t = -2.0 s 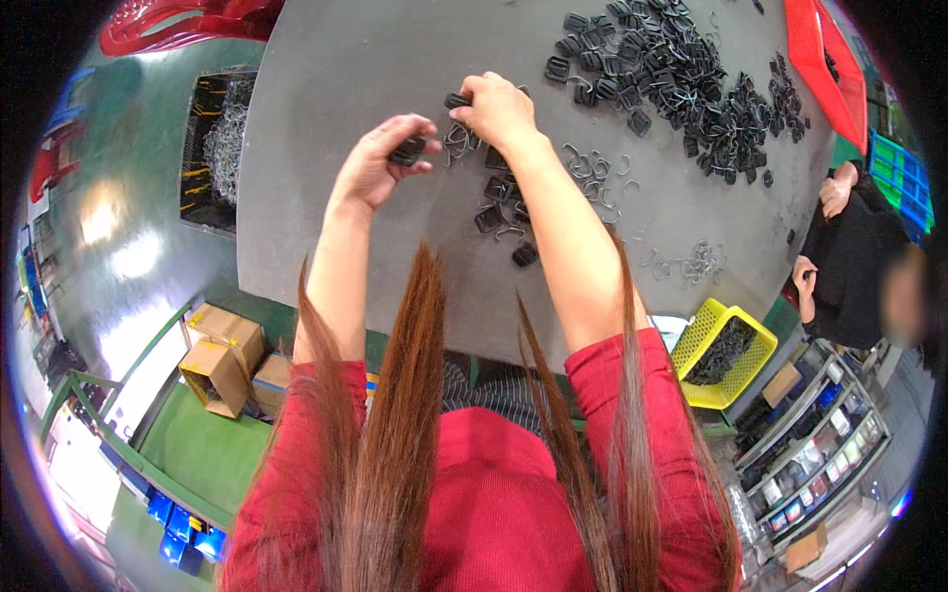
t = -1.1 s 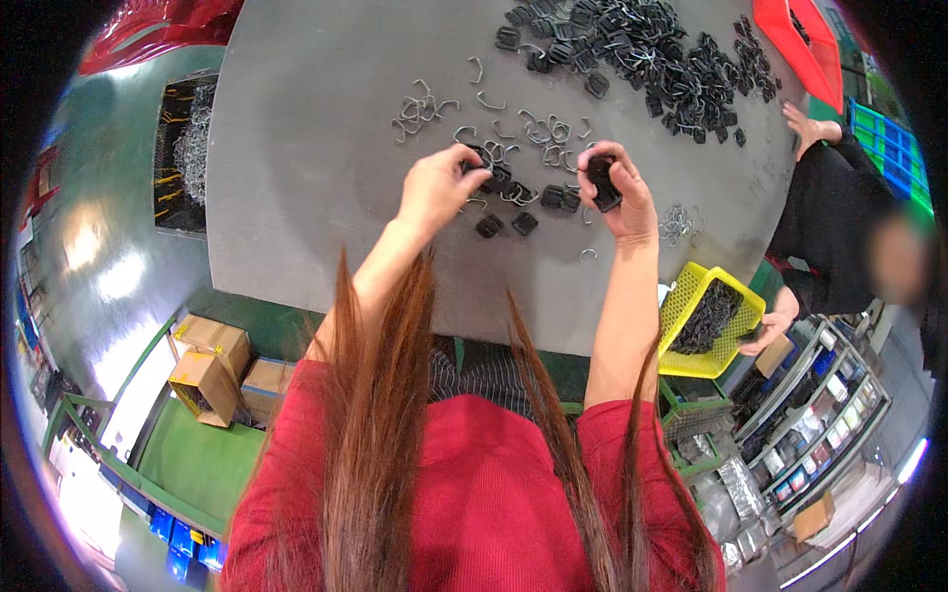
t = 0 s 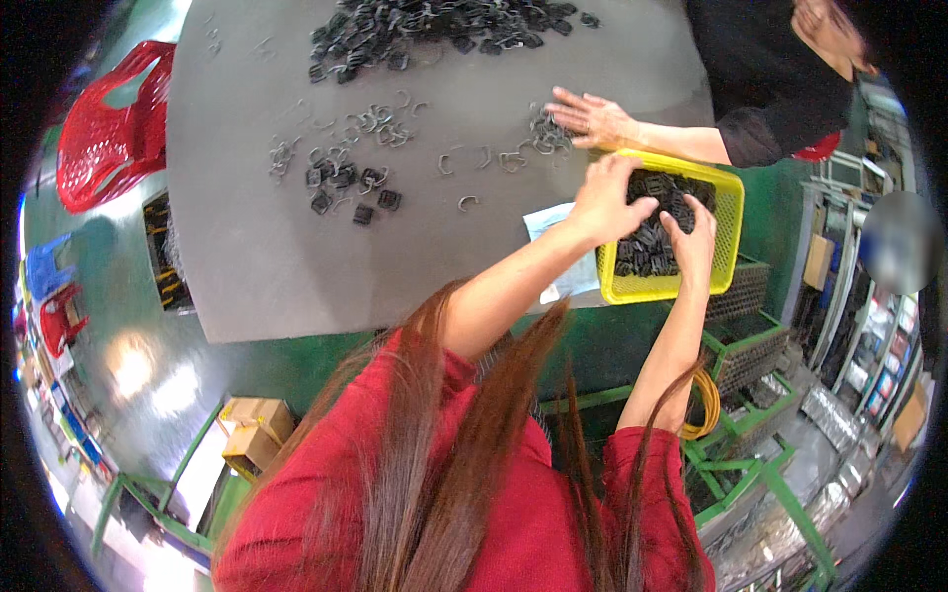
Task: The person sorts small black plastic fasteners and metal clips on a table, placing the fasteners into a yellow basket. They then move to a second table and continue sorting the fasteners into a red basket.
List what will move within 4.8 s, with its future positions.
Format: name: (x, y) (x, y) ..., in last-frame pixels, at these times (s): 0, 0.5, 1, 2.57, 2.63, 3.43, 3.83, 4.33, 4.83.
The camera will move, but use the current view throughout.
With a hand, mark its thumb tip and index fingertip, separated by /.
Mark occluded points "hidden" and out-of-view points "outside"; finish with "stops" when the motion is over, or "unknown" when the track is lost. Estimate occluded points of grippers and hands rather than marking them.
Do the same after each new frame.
handful of black plastic fasteners: hidden hidden (295, 180) (269, 202) (252, 214) (423, 206) hidden hidden hidden
handful of black plastic fasteners: hidden (375, 180) (360, 164) (342, 172) (340, 176) (630, 213) hidden hidden hidden
pile of metal clips: (548, 133) (548, 133) (548, 133) (548, 133) (548, 133) (548, 133) (548, 133) (467, 129) (400, 131)
left hand: (650, 203)/(634, 163) (333, 165)/(326, 152) (292, 174)/(293, 179) (266, 191)/(270, 188) (249, 196)/(260, 190) (439, 213)/(423, 208) (624, 194)/(625, 173) (621, 161)/(646, 154) (447, 163)/(467, 135)
right hand: (668, 216)/(688, 198) (378, 195)/(382, 163) (356, 166)/(374, 154) (317, 177)/(321, 166) (317, 184)/(321, 174) (618, 203)/(623, 191) (659, 232)/(668, 227) (633, 262)/(639, 253) (634, 262)/(639, 253)

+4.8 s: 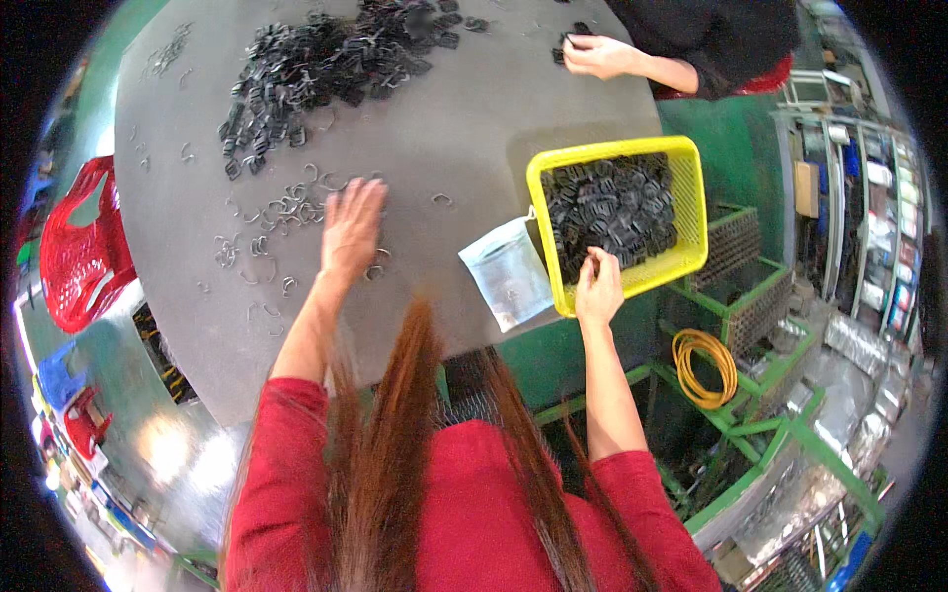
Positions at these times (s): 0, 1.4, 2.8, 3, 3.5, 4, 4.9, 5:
pile of metal clips: (323, 200) (167, 349) (167, 349) (167, 349) hidden hidden hidden hidden
heap of black fasteners and metal clips: hidden (299, 84) (299, 84) (299, 84) (299, 84) (303, 117) (258, 207) (258, 207)
left hand: (371, 218)/(380, 186) (370, 252)/(360, 225) (239, 328)/(228, 307) (187, 350)/(168, 342) (228, 116)/(211, 102) (306, 113)/(306, 94) (313, 230)/(303, 211) (333, 236)/(318, 210)
right hand: (589, 260)/(592, 249) (612, 237)/(616, 227) (303, 284)/(298, 275) (320, 276)/(315, 267) (327, 138)/(363, 89) (312, 148)/(329, 84) (381, 221)/(380, 206) (354, 245)/(359, 226)

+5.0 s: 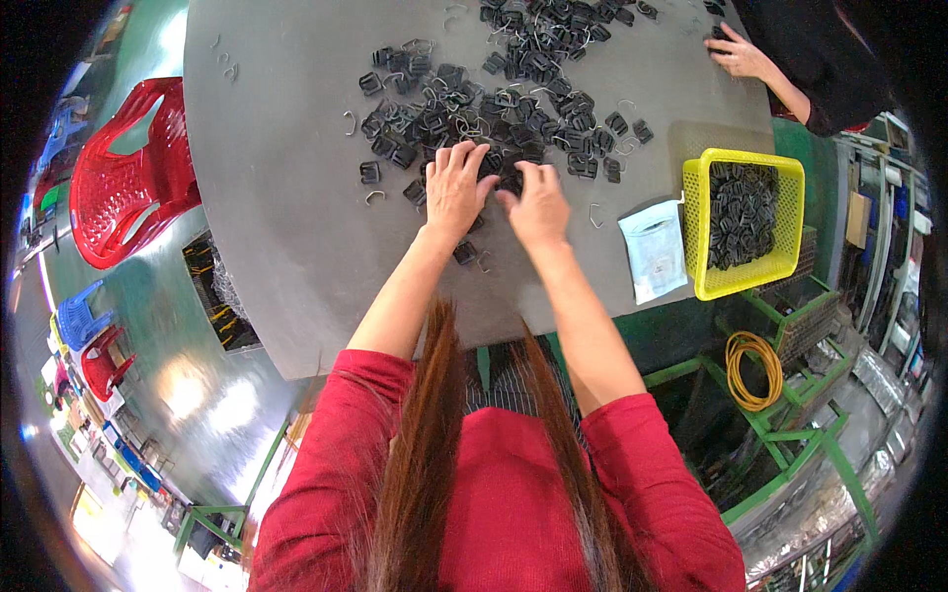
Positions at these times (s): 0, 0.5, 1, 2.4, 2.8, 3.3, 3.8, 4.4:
handful of black plastic fasteners: hidden (482, 161) hidden hidden (497, 124) (482, 135) (481, 183) (433, 194)
handful of black plastic fasteners: hidden hidden (613, 174) (542, 125) (589, 157) (519, 174) (514, 164) (515, 172)
left hand: (489, 177)/(480, 146) (497, 132)/(496, 131) (523, 131)/(512, 131) (514, 131)/(498, 120) (517, 101)/(511, 97) (493, 124)/(488, 130) (499, 185)/(475, 177) (456, 173)/(446, 181)
right hand: (508, 191)/(520, 173) (628, 142)/(643, 148) (607, 154)/(603, 149) (538, 137)/(552, 115) (587, 137)/(581, 143) (517, 177)/(536, 171) (516, 171)/(530, 163) (520, 183)/(526, 166)

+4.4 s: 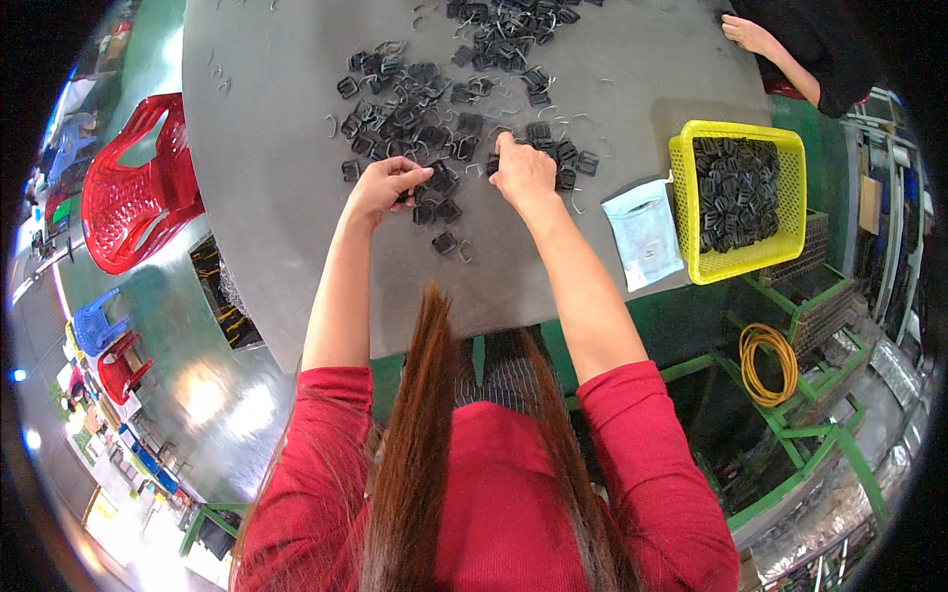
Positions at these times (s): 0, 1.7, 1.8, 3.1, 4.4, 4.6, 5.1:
handful of black plastic fasteners: (410, 188) (477, 108) (477, 111) hidden hidden (532, 161) (467, 146)
handful of black plastic fasteners: (495, 163) (578, 105) (577, 104) (566, 137) (629, 186) (612, 171) (582, 175)
left hand: (431, 166)/(423, 175) (489, 109)/(486, 111) (488, 110)/(486, 112) (477, 124)/(468, 136) (518, 144)/(507, 146) (541, 165)/(523, 158) (490, 134)/(494, 137)
right hand: (501, 173)/(506, 156) (577, 104)/(582, 106) (581, 107)/(589, 107) (552, 145)/(569, 138) (645, 170)/(620, 172) (615, 144)/(599, 145) (575, 177)/(584, 171)

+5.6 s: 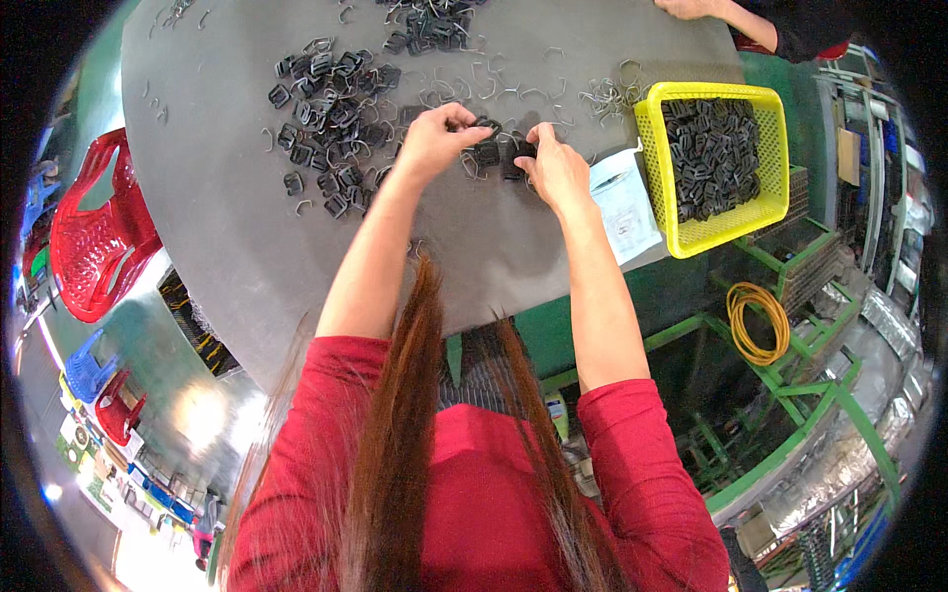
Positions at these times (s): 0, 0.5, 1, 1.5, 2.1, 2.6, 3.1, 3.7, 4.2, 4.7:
handful of black plastic fasteners: (477, 129) (482, 154) (654, 125) hidden hidden hidden hidden hidden hidden hidden
handful of black plastic fasteners: (524, 151) (528, 145) (711, 156) hidden hidden hidden hidden hidden hidden hidden
handful of black plastic fasteners: hidden hidden hidden hidden (303, 207) (304, 211) (295, 196) (325, 150) (321, 153) (316, 157)
handful of black plastic fasteners: hidden hidden hidden (513, 165) (451, 169) (384, 177) (343, 165) (367, 193) (369, 192) (391, 131)
left hand: (483, 134)/(471, 123) (492, 166)/(468, 154) (663, 133)/(642, 121) (420, 110)/(394, 96) (305, 185)/(312, 190) (306, 200)/(308, 199) (306, 197)/(307, 195) (322, 148)/(312, 150) (334, 161)/(327, 166) (329, 154)/(323, 150)
right hand: (518, 161)/(534, 141) (527, 156)/(542, 133) (710, 143)/(706, 149) (507, 176)/(519, 153) (384, 153)/(405, 141) (376, 160)/(379, 163) (343, 174)/(350, 144) (349, 182)/(360, 185) (355, 206)/(370, 197) (389, 147)/(401, 121)

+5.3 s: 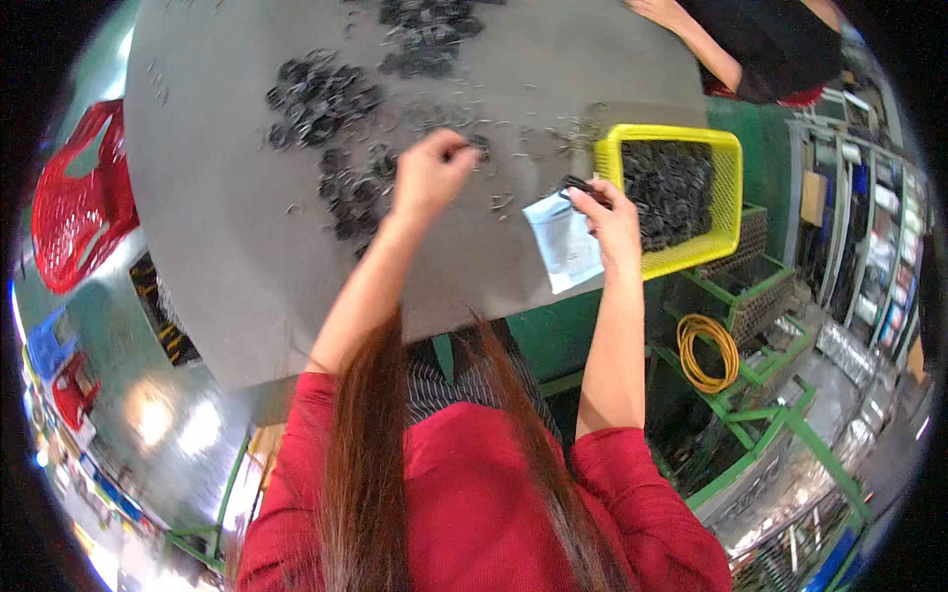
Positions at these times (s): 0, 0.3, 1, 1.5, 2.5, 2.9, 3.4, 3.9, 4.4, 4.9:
handful of black plastic fasteners: (587, 192) (683, 199) hidden hidden hidden hidden hidden hidden hidden hidden
handful of black plastic fasteners: hidden hidden (293, 186) (288, 204) (343, 200) (300, 212) (321, 233) (335, 244) hidden hidden
handful of black plastic fasteners: hidden hidden hidden (401, 156) (402, 188) (418, 203) (398, 235) (414, 237) (686, 182) hidden
left hand: (476, 155)/(465, 146) (646, 179)/(627, 140) (282, 172)/(288, 170) (309, 198)/(305, 198) (348, 204)/(333, 208) (304, 206)/(302, 206) (335, 223)/(326, 225) (341, 214)/(353, 214) (593, 143)/(580, 122) (303, 69)/(285, 64)
right hand: (572, 195)/(581, 190) (671, 198)/(699, 178) (397, 162)/(405, 155) (407, 157)/(416, 152) (383, 207)/(392, 189) (395, 217)/(404, 208) (375, 220)/(380, 216) (412, 236)/(422, 235) (675, 172)/(700, 159) (343, 73)/(355, 52)

